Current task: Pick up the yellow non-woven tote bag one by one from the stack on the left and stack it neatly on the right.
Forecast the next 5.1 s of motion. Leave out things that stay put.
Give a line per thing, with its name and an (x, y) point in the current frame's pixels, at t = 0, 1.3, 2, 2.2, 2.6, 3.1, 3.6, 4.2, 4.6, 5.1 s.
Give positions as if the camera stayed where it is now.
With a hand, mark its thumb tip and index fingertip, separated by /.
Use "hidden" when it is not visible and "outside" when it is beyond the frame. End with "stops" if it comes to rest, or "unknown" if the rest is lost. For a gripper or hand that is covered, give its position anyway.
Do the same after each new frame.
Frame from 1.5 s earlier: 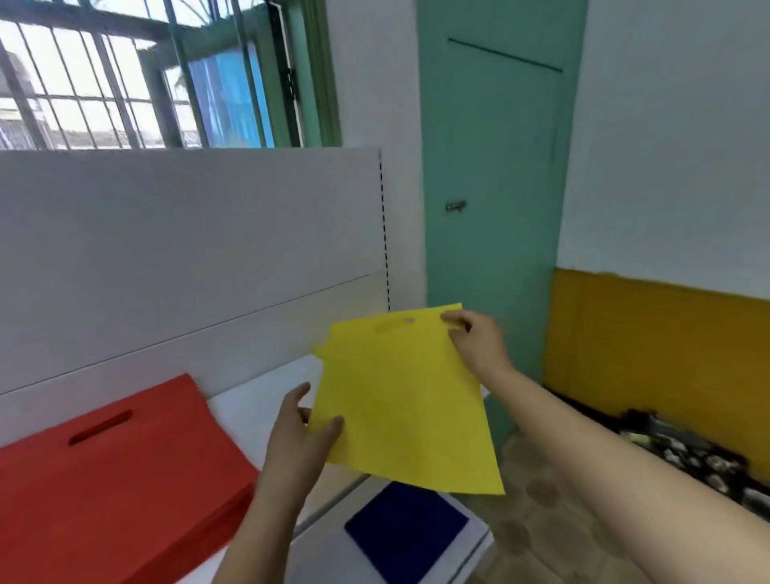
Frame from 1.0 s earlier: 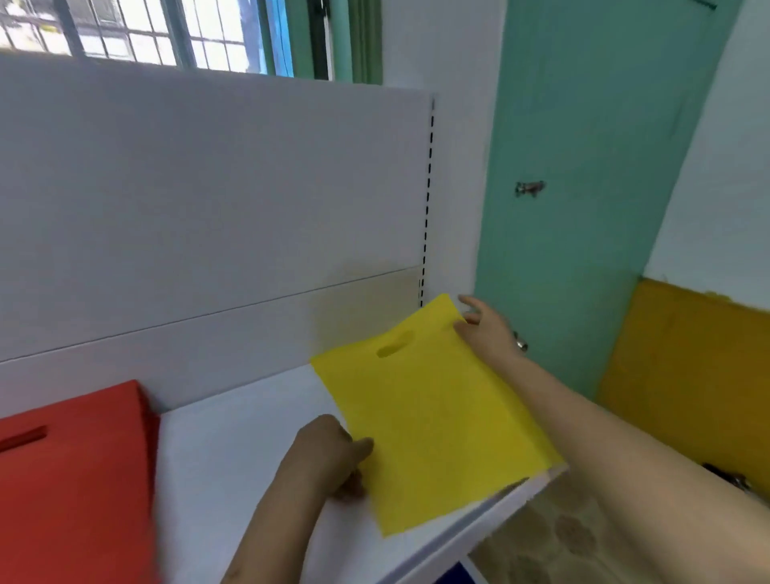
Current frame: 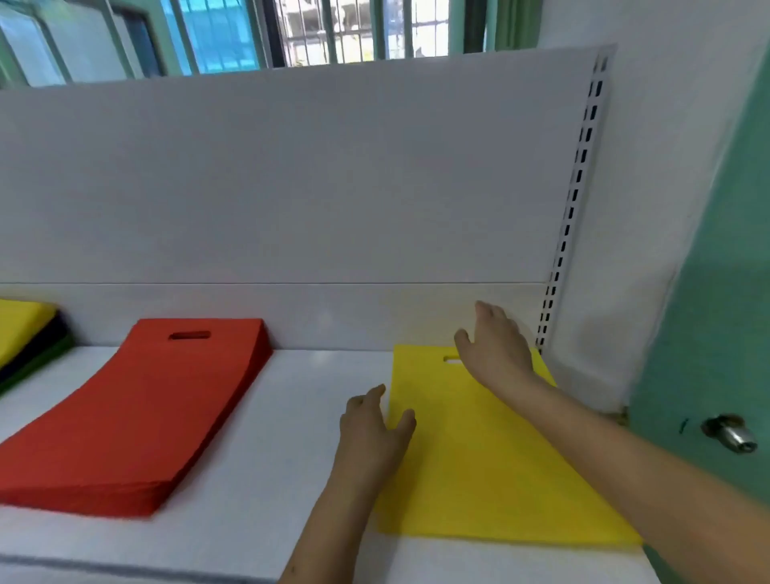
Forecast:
yellow non-woven tote bag: (17, 328) (17, 328) (19, 374) (8, 361) (36, 332) (248, 428) (460, 464) (494, 446) (494, 447) (470, 418)
left hand: (410, 407)/(382, 378) outside outside outside outside (42, 416)/(77, 371) (336, 486)/(341, 418) (431, 418)/(411, 394) (444, 425)/(415, 395) (347, 411)/(313, 377)
right hand: (460, 327)/(480, 303) outside outside/(6, 306) outside outside/(12, 300) (295, 401)/(307, 367) (519, 387)/(536, 351) (526, 355)/(529, 338) (518, 361)/(524, 362) (339, 295)/(355, 268)

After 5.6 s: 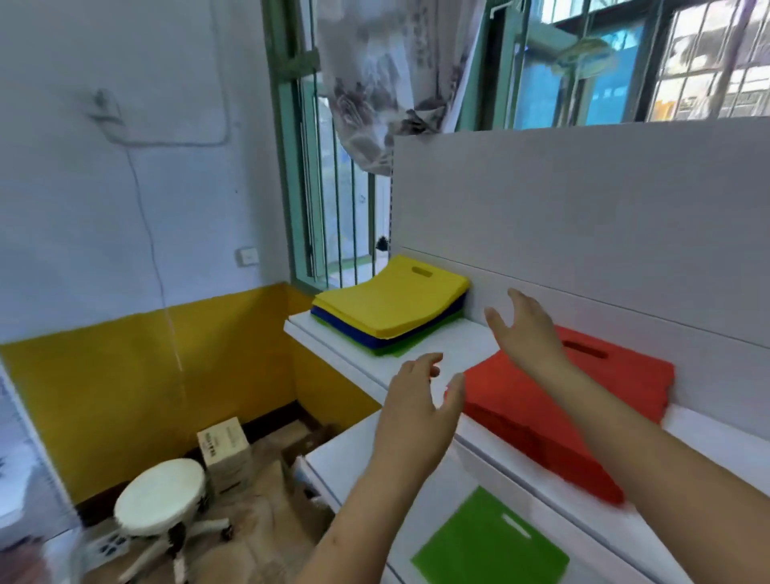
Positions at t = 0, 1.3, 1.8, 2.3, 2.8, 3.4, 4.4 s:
yellow non-woven tote bag: (395, 295) (390, 302) (430, 290) (680, 484) outside outside outside
left hand: (462, 370)/(445, 344) (348, 296)/(354, 292) (374, 278)/(380, 252) (531, 387)/(546, 369) outside outside outside
right hand: (488, 311)/(510, 293) (415, 292)/(424, 285) (464, 286)/(468, 288) outside unknown

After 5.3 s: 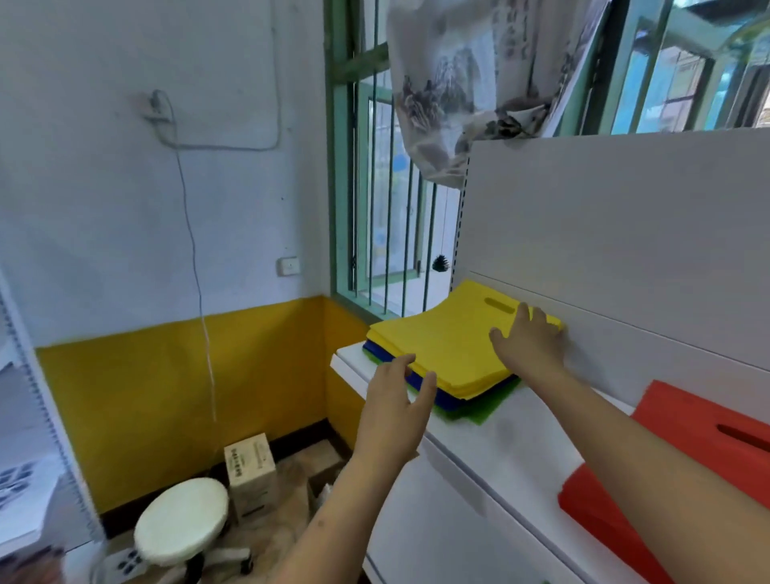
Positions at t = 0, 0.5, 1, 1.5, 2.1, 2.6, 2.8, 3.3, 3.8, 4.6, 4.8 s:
yellow non-woven tote bag: (457, 337) (457, 337) (456, 329) (513, 318) outside hidden hidden hidden hidden hidden hidden
left hand: (434, 368)/(415, 346) (414, 331)/(394, 315) (419, 330)/(419, 320) (469, 312)/(474, 288) outside outside outside outside outside (457, 403)/(441, 377) (423, 362)/(409, 344)
right hand: (491, 326)/(524, 305) (502, 326)/(543, 314) (515, 325)/(531, 314) (608, 342)/(612, 347) unknown

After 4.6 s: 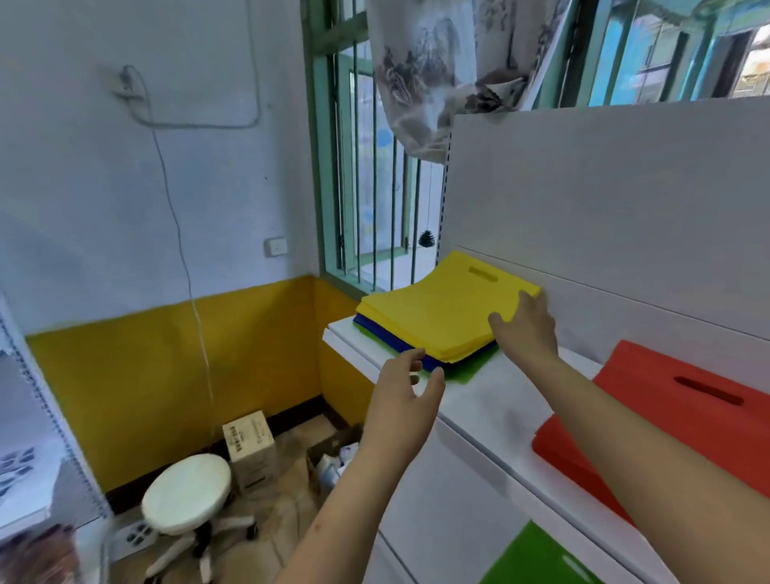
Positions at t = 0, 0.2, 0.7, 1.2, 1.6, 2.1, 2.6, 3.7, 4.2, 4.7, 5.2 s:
yellow non-woven tote bag: (448, 305) (448, 305) (448, 305) (443, 306) (510, 299) outside hidden hidden hidden hidden hidden
left hand: (439, 363)/(425, 342) (408, 330)/(395, 314) (400, 304)/(376, 290) (400, 299)/(403, 304) (451, 307)/(471, 292) outside outside outside outside (498, 387)/(480, 358) (407, 306)/(390, 294)
right hand: (492, 313)/(524, 293) (474, 305)/(509, 283) (480, 301)/(510, 285) (491, 287)/(500, 292) (596, 310)/(590, 329) outside unknown

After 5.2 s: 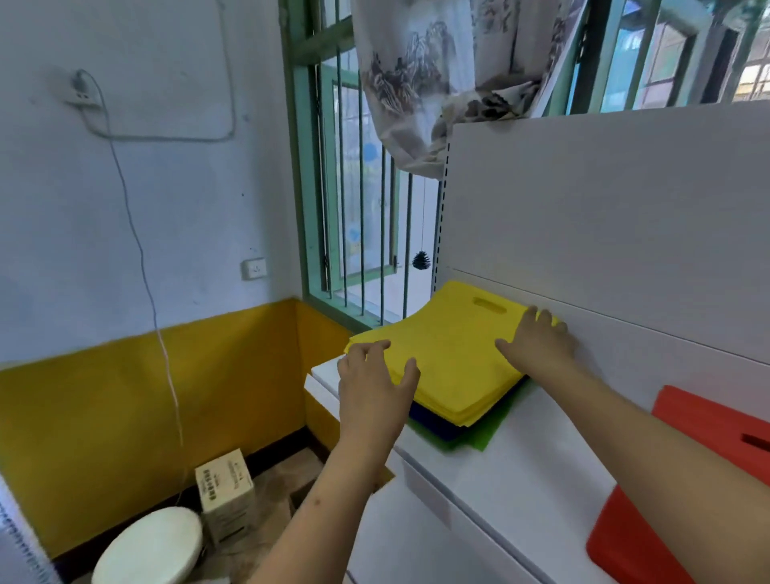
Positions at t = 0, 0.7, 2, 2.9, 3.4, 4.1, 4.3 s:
left hand: (411, 354)/(388, 337) (406, 335)/(409, 327) unknown
right hand: (494, 339)/(537, 306) (501, 334)/(506, 323) unknown

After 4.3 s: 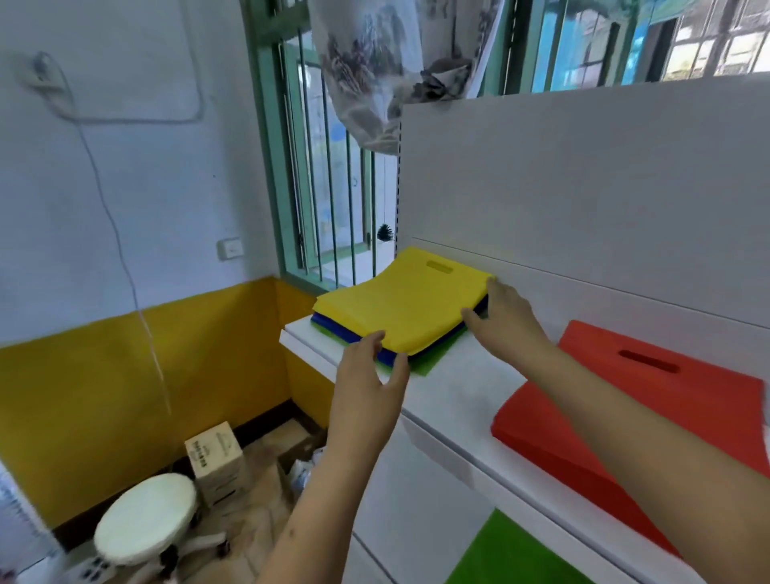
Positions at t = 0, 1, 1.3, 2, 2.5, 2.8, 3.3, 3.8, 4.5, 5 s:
yellow non-woven tote bag: (407, 299) (399, 300) (402, 281) outside outside outside outside outside hidden hidden
left hand: (404, 348)/(383, 322) (361, 302)/(356, 296) (368, 275)/(374, 268) (696, 419)/(719, 424) outside outside outside outside (508, 371)/(501, 345) (358, 291)/(345, 278)
right hand: (459, 308)/(485, 285) (439, 294)/(455, 288) (455, 273)/(462, 271) outside unknown

